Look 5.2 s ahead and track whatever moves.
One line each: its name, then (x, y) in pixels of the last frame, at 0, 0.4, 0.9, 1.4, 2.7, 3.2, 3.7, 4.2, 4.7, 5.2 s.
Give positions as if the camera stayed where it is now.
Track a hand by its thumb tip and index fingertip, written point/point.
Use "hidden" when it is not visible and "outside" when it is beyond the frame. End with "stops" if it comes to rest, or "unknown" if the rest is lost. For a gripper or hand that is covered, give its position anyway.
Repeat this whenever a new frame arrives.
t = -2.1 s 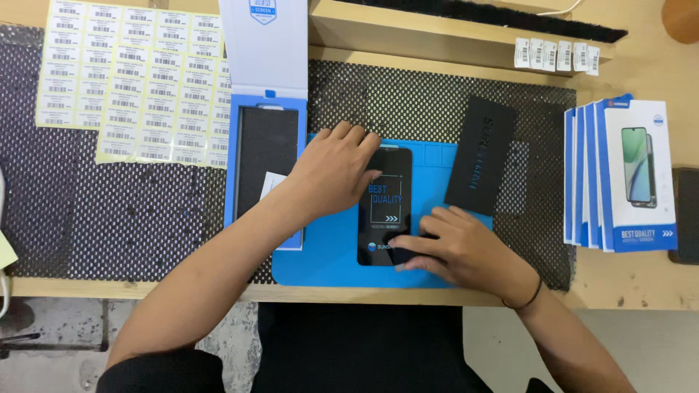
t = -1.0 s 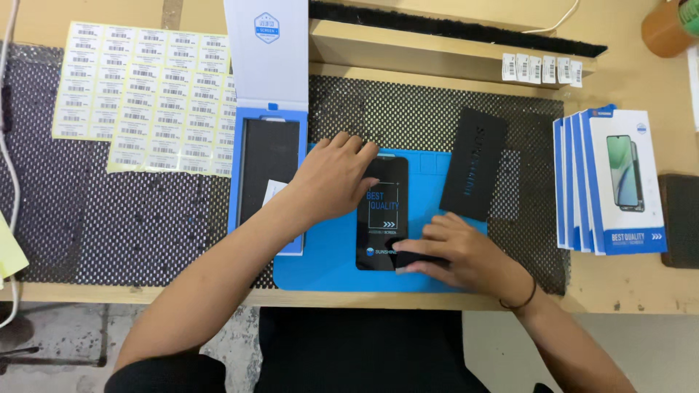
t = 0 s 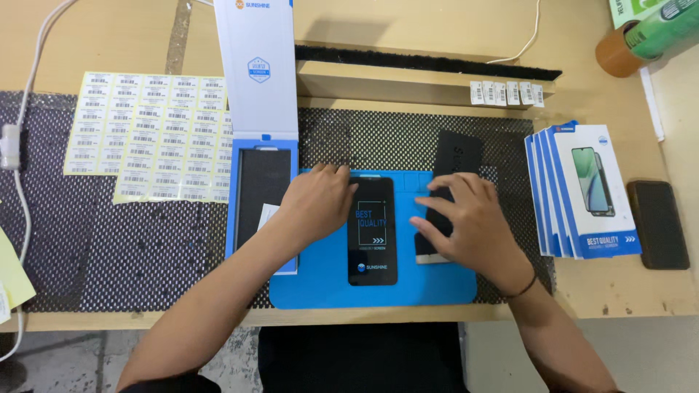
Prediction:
phone screen assembly with blue backing film: (372, 230) (372, 230) (347, 216) (392, 197) (393, 194) (394, 201) (393, 200) (393, 181) (374, 153) (395, 147)
left hand: (355, 199)/(344, 191) (370, 199)/(346, 197) (354, 170)/(338, 204) (393, 217)/(391, 166) (391, 203)/(386, 145) (398, 216)/(386, 157) (390, 209)/(391, 150) (370, 198)/(379, 138) (354, 172)/(348, 110) (382, 199)/(372, 139)
right hand: (416, 228)/(424, 213) (380, 218)/(394, 205) (386, 220)/(386, 179) (413, 212)/(396, 206) (405, 211)/(395, 200) (398, 211)/(394, 206) (409, 204)/(395, 206) (410, 208)/(432, 157) (398, 220)/(394, 211) (404, 223)/(393, 212)

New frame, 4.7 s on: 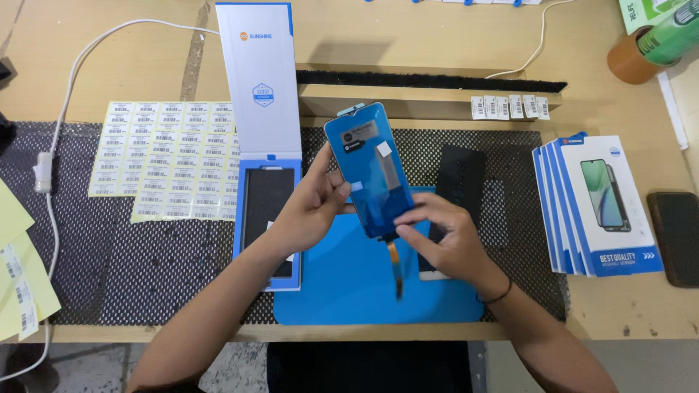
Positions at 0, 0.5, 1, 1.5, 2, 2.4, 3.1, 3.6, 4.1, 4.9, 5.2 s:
phone screen assembly with blue backing film: (371, 172) (391, 167) (418, 153) (406, 166) (408, 165) (409, 161) (402, 162) (416, 159) (419, 166) (443, 139) (437, 142)
left hand: (351, 192)/(344, 132) (376, 219)/(368, 159) (416, 254)/(410, 254) (397, 251)/(402, 270) (392, 262)/(404, 274) (395, 256)/(393, 271) (405, 250)/(404, 249) (401, 263)/(418, 267) (403, 272)/(418, 288) (421, 296)/(425, 268) (427, 310)/(437, 303)
right hand: (398, 237)/(394, 229) (402, 241)/(392, 230) (415, 238)/(409, 235) (417, 240)/(402, 237) (436, 241)/(410, 246) (425, 247)/(400, 235) (423, 237)/(402, 242) (434, 231)/(439, 259) (435, 240)/(433, 263) (459, 184)/(446, 190) (453, 188)/(442, 196)

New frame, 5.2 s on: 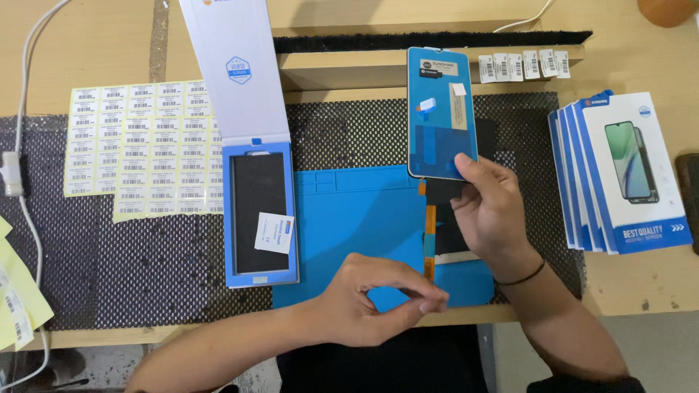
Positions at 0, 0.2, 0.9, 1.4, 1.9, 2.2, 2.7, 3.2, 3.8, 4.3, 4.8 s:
phone screen assembly with blue backing film: (442, 114) (427, 123) (400, 146) (399, 150) (388, 177) (382, 186) (391, 242) (391, 251) (388, 202) (375, 162) (368, 167)
left hand: (435, 310)/(447, 301) (432, 343)/(439, 320) (422, 337)/(428, 319) (425, 340)/(426, 321) (406, 231)/(418, 230) (404, 234)/(416, 229) (412, 286)/(409, 270) (410, 303)/(403, 279) (359, 198)/(376, 155) (349, 187)/(354, 133) (362, 192)/(348, 142)
right hand: (461, 164)/(449, 175) (445, 173)/(453, 203) (420, 189)/(401, 190) (421, 192)/(404, 199) (425, 196)/(402, 213) (424, 206)/(404, 239) (402, 252)/(401, 252) (413, 278)/(400, 267) (417, 248)/(402, 257) (382, 234)/(379, 217) (388, 231)/(384, 237)

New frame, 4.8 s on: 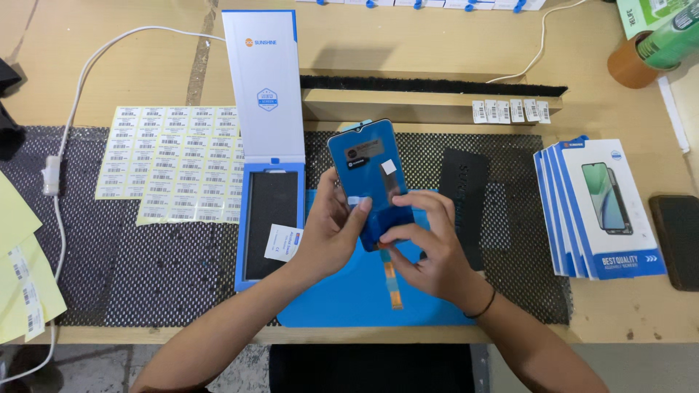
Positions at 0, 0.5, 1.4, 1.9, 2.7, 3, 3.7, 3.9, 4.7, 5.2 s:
phone screen assembly with blue backing film: (374, 186) (381, 185) (394, 194) (387, 203) (395, 214) (397, 216) (398, 228) (398, 229) (395, 230) (396, 223)
left hand: (368, 205)/(358, 163) (368, 208)/(363, 157) (365, 227)/(376, 170) (382, 223)/(375, 182) (385, 221)/(390, 186) (390, 224)/(391, 182) (398, 249)/(391, 179) (400, 253)/(390, 181) (399, 250)/(393, 179) (396, 243)/(368, 171)
right hand: (389, 245)/(385, 248) (391, 234)/(383, 222) (394, 246)/(390, 206) (386, 253)/(383, 214) (396, 231)/(391, 201) (410, 228)/(394, 194) (425, 204)/(439, 183) (421, 205)/(430, 189) (418, 206)/(428, 195) (411, 213)/(410, 220)

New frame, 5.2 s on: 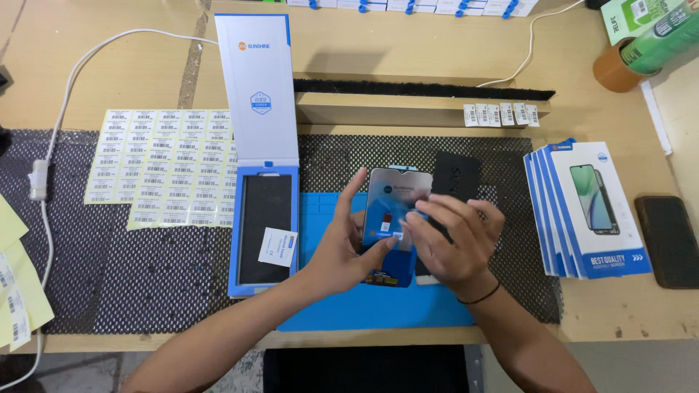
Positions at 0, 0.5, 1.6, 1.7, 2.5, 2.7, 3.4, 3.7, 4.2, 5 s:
phone screen assembly with blue backing film: (392, 227) (378, 209) (389, 222) (389, 222) (396, 226) (394, 228) (399, 223) (405, 229) (396, 221) (390, 227)
small white barcode sticker: (471, 115) (471, 115) (471, 115) (471, 115) (476, 113) (504, 120) (436, 190) (396, 220) (387, 211) hidden
left hand: (392, 248)/(363, 176) (381, 237)/(356, 177) (394, 242)/(394, 218) (394, 240)/(395, 220) (382, 260)/(395, 254) (368, 261)/(392, 254) (391, 252)/(402, 253) (392, 254)/(406, 260) (390, 250)/(402, 252) (388, 234)/(385, 206)
right hand: (407, 217)/(406, 225) (400, 262)/(400, 271) (435, 216)/(416, 207) (435, 217)/(417, 209) (463, 131)/(476, 125) (483, 119)/(487, 126) (426, 200)/(438, 171) (396, 225)/(400, 218) (398, 212)/(441, 179) (430, 202)/(403, 185)

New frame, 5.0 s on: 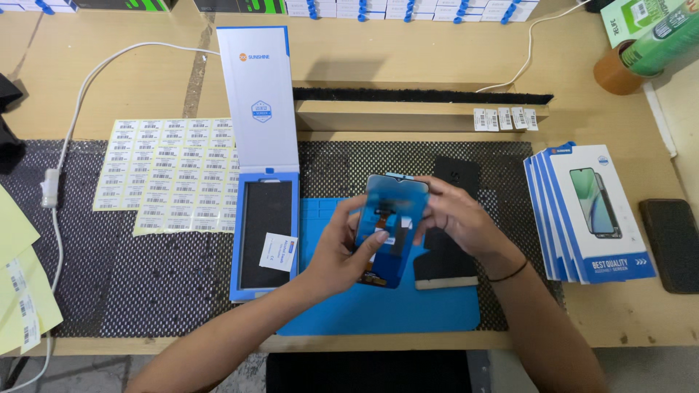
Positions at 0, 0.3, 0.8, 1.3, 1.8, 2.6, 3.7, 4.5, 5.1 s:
phone screen assembly with blue backing film: (387, 231) (376, 225) (378, 239) (388, 230) (407, 211) (422, 261) (421, 212) (412, 208) (350, 261)
open blue and white box: (268, 209) (268, 209) (268, 209) (268, 209) (268, 209) (268, 209) (322, 224) (351, 233) (351, 233)
small white card with blue logo: (278, 252) (278, 252) (278, 252) (278, 252) (278, 252) (278, 252) (278, 252) (363, 277) (316, 183)
left hand: (384, 238)/(381, 210) (371, 226)/(357, 182) (376, 224)/(374, 225) (385, 236)/(385, 214) (397, 265)/(403, 223) (389, 262)/(414, 250) (286, 151)/(292, 143) (363, 298)/(360, 269) (329, 199)/(312, 171)
right hand: (427, 206)/(400, 189) (398, 230)/(391, 218) (398, 223)/(391, 226) (404, 198)/(397, 206) (432, 180)/(419, 181) (501, 238)/(439, 194) (441, 187)/(440, 161) (430, 187)/(444, 156) (355, 248)/(366, 204)

